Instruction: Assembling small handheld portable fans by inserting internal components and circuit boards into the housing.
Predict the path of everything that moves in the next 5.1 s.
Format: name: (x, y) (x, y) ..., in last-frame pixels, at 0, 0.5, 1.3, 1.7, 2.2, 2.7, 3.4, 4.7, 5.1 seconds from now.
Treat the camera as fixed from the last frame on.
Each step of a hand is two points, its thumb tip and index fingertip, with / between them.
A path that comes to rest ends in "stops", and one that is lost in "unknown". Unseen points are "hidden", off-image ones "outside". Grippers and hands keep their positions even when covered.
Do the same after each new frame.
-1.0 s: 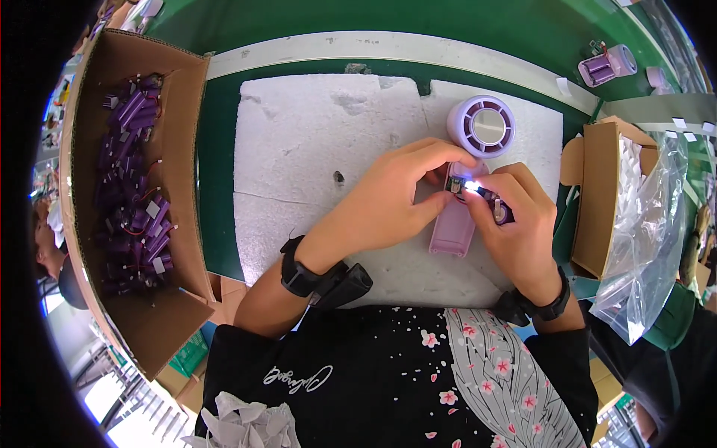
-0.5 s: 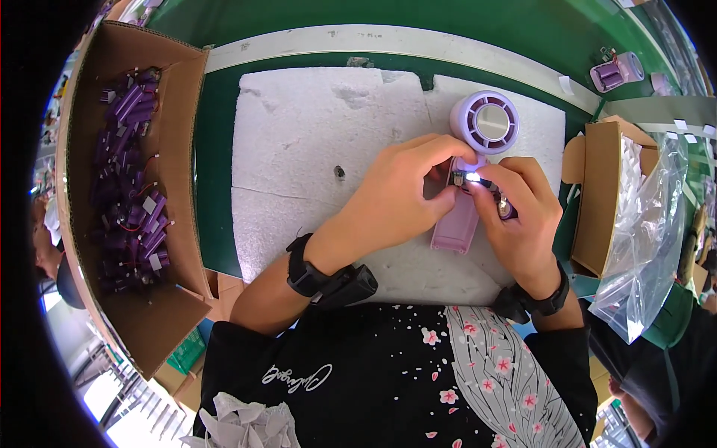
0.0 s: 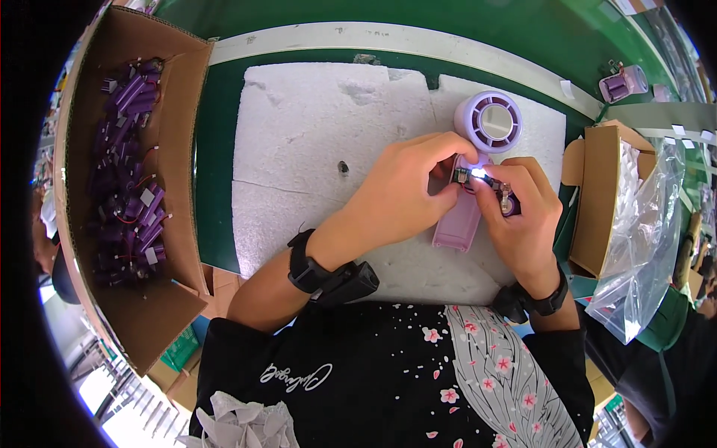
purple battery pack: (509, 200) (511, 189) (507, 199) (504, 197) (506, 199) (497, 197) (499, 189) (542, 190) (481, 235)
left hand: (455, 188)/(474, 161) (453, 186)/(483, 172) (454, 182)/(486, 169) (451, 182)/(486, 167) (457, 187)/(489, 169) (445, 185)/(481, 167) (449, 179)/(478, 156) (463, 182)/(485, 163) (460, 181)/(483, 163)
right hand: (479, 184)/(489, 171) (481, 185)/(495, 165) (517, 216)/(524, 208) (512, 219)/(517, 212) (516, 219)/(523, 212) (508, 218)/(514, 209) (503, 208)/(511, 164) (574, 223)/(517, 158) (482, 271)/(490, 195)

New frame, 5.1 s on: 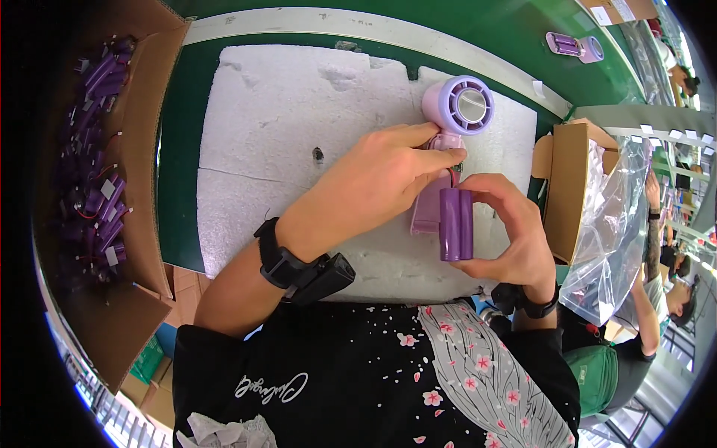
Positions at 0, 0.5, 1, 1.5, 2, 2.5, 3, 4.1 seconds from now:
purple battery pack: (456, 224) (436, 209) (434, 203) (439, 200) stops
left hand: (434, 171)/(457, 154) (435, 166)/(458, 151) (435, 165)/(456, 149) (436, 193)/(464, 146) (439, 196)/(467, 148) stops
right hand: (458, 260)/(465, 185) (441, 239)/(447, 194) (440, 237)/(447, 208) (444, 233)/(463, 216) (445, 233)/(468, 221) (443, 236)/(466, 212) (446, 231)/(461, 181) (442, 237)/(447, 182)

